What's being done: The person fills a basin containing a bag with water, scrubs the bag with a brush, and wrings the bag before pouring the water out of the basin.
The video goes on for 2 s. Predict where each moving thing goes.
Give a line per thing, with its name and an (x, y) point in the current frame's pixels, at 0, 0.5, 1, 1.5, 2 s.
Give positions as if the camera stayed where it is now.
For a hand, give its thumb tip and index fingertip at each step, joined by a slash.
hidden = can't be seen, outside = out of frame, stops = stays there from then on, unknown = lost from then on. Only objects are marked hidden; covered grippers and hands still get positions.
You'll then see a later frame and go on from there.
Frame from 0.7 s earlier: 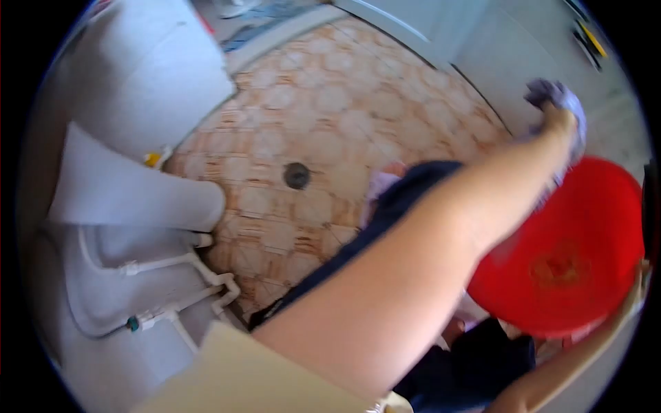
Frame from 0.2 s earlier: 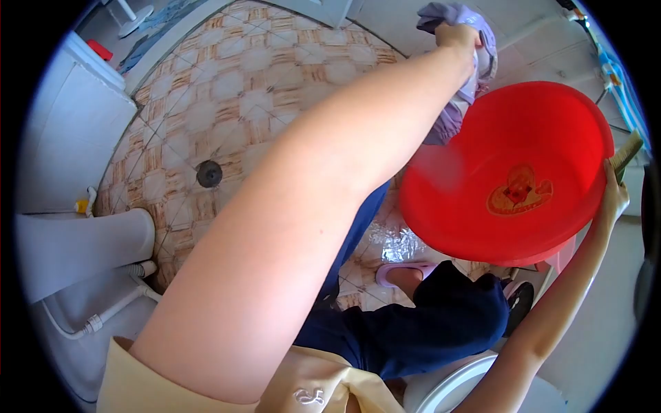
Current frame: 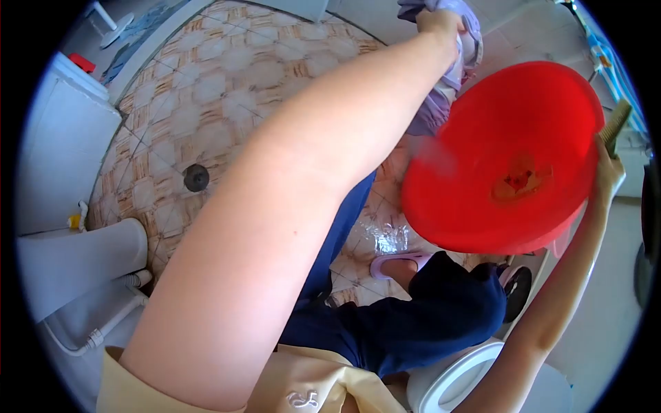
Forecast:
purple fabric bag: (454, 60) (444, 76) (446, 44) (419, 36) (456, 55)
red plastic basin: (508, 163) (508, 153) (491, 136) (497, 139) (500, 158)
green scrub brush: (613, 128) (592, 90) (577, 68) (579, 102) (604, 177)
left hand: (462, 25)/(444, 13) (448, 22)/(440, 16) (453, 26)/(438, 10) (451, 15)/(445, 5) (483, 16)/(486, 23)
right hand: (596, 134)/(602, 145) (578, 98)/(584, 106) (567, 91)/(576, 87) (571, 105)/(575, 103) (581, 169)/(573, 169)

